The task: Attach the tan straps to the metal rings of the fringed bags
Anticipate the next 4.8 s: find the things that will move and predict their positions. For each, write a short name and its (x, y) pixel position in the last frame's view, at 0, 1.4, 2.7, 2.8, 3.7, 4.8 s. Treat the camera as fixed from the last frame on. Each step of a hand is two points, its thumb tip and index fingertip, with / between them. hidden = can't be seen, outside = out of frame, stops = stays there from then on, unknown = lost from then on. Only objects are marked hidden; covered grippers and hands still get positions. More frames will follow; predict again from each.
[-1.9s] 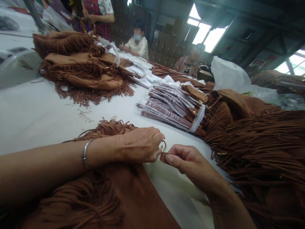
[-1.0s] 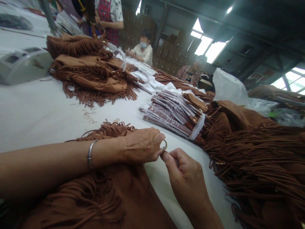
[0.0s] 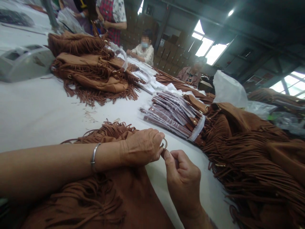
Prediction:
brown fringed suede bag: (110, 189) (111, 193) (105, 198) (108, 196) stops
tan strap in plastic wrap: (164, 155) (208, 207) (188, 201) (192, 202) (171, 160) (173, 157)
left hand: (161, 146)/(161, 140) (164, 147)/(167, 138) (162, 170)/(162, 162) (165, 168)/(162, 157) (167, 166)/(158, 164) (160, 163)/(161, 160)
right hand: (166, 152)/(167, 162) (169, 155)/(167, 160) (173, 159)/(178, 167) (175, 156)/(178, 166) (181, 158)/(176, 162) (177, 158)/(173, 158)

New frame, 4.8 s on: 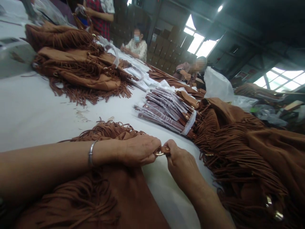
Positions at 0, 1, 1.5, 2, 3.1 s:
brown fringed suede bag: (105, 188) (119, 188) outside stops
tan strap in plastic wrap: (165, 150) (211, 181) (211, 209) (196, 171) (216, 188)
left hand: (154, 156)/(154, 154) (173, 136)/(165, 135) outside (229, 218)/(216, 202) outside
right hand: (169, 151)/(165, 151) (203, 186)/(201, 190) (209, 163)/(205, 171) (170, 160)/(165, 163) (243, 179)/(235, 174)

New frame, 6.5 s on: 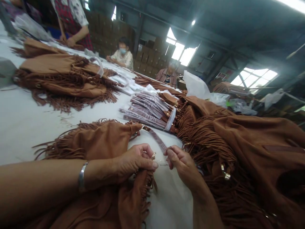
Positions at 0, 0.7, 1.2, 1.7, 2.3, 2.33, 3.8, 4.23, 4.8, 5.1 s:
brown fringed suede bag: (100, 178) (101, 180) (100, 188) (101, 186) (100, 185) (99, 186) (99, 187) stops
left hand: (158, 168)/(151, 157) (155, 170)/(156, 169) (147, 168)/(160, 172) (152, 156)/(157, 169) (154, 163)/(153, 175) (153, 164)/(153, 176) (157, 164)/(155, 178) (152, 165)/(157, 174) (153, 164)/(161, 170) (158, 166)/(157, 181)
right hand: (166, 150)/(164, 157) (155, 156)/(156, 158) (156, 161)/(155, 159) (155, 158)/(156, 162) (155, 161)/(157, 165) (155, 162)/(157, 164) (155, 162)/(158, 159) (155, 161)/(155, 161) (157, 164)/(157, 164) (156, 164)/(156, 168)

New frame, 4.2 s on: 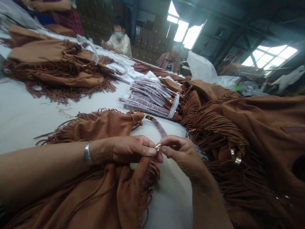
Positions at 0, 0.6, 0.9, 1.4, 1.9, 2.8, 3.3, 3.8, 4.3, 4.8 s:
brown fringed suede bag: (102, 174) (103, 175) (103, 176) (104, 174) (115, 167) (114, 167) (115, 173) (109, 174) (105, 175) (106, 176)
tan strap in plastic wrap: (163, 133) (165, 134) (167, 135) (165, 132) (170, 130) (168, 130) (169, 134) (168, 134) (165, 133) (165, 136)
left hand: (156, 152)/(161, 160) (157, 151)/(166, 156) (162, 153)/(162, 168) (154, 147)/(165, 157) (153, 141)/(164, 151) (152, 137)/(160, 148) (156, 149)/(162, 152) (163, 151)/(161, 167) (159, 152)/(169, 165) (161, 156)/(166, 169)
right hand: (159, 148)/(159, 148) (161, 151)/(161, 151) (161, 151)/(161, 155) (165, 149)/(167, 144) (177, 132)/(174, 130) (170, 137)/(171, 135) (163, 149)/(161, 150) (164, 151)/(165, 153) (161, 154)/(163, 152) (164, 158)/(164, 154)

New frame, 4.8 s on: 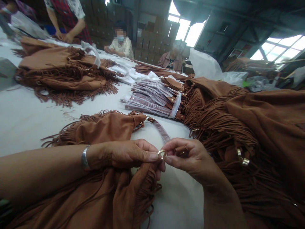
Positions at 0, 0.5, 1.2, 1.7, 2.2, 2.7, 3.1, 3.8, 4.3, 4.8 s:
brown fringed suede bag: (102, 176) (102, 176) (102, 178) (103, 177) (103, 180) (101, 193) (81, 206) (90, 163) (85, 179) (85, 188)
tan strap in plastic wrap: (165, 135) (165, 135) (163, 135) (166, 137) (166, 138) (167, 136) (161, 134) (161, 129) (162, 131) (167, 137)
left hand: (160, 156)/(166, 170) (155, 149)/(168, 166) (160, 137)/(164, 163) (161, 149)/(160, 173) (158, 162)/(167, 178) (163, 160)/(166, 169) (151, 162)/(157, 165) (149, 150)/(157, 169) (148, 154)/(154, 170) (153, 167)/(152, 174)
right hand: (163, 158)/(163, 154) (163, 153)/(165, 154) (158, 149)/(162, 153) (164, 155)/(164, 151) (164, 162)/(163, 157) (159, 151)/(164, 150) (156, 155)/(164, 145) (157, 142)/(153, 142) (165, 142)/(160, 139) (160, 160)/(153, 158)

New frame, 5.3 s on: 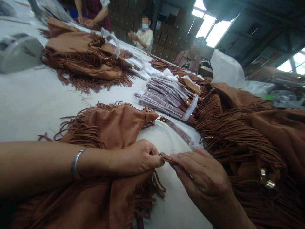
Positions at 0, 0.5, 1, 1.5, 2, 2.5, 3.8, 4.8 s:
brown fringed suede bag: (105, 169) (104, 159) (102, 150) (99, 154) (99, 154) (96, 170) stops
tan strap in plastic wrap: (186, 138) (183, 137) (177, 133) (171, 131) (167, 133) (154, 129) (157, 130) (160, 127)
left hand: (165, 161)/(156, 165) (160, 156)/(157, 158) (160, 150)/(157, 151) (158, 148)/(156, 148) (158, 145)/(155, 147) (154, 146)/(153, 144) (155, 145)/(153, 147) (155, 152)/(155, 151)
right hand: (178, 161)/(171, 162) (173, 158)/(169, 157) (179, 153)/(177, 146) (170, 154)/(164, 147) (164, 151)/(163, 147) (161, 144)/(162, 139) (162, 146)/(161, 137) (163, 139)/(164, 134)

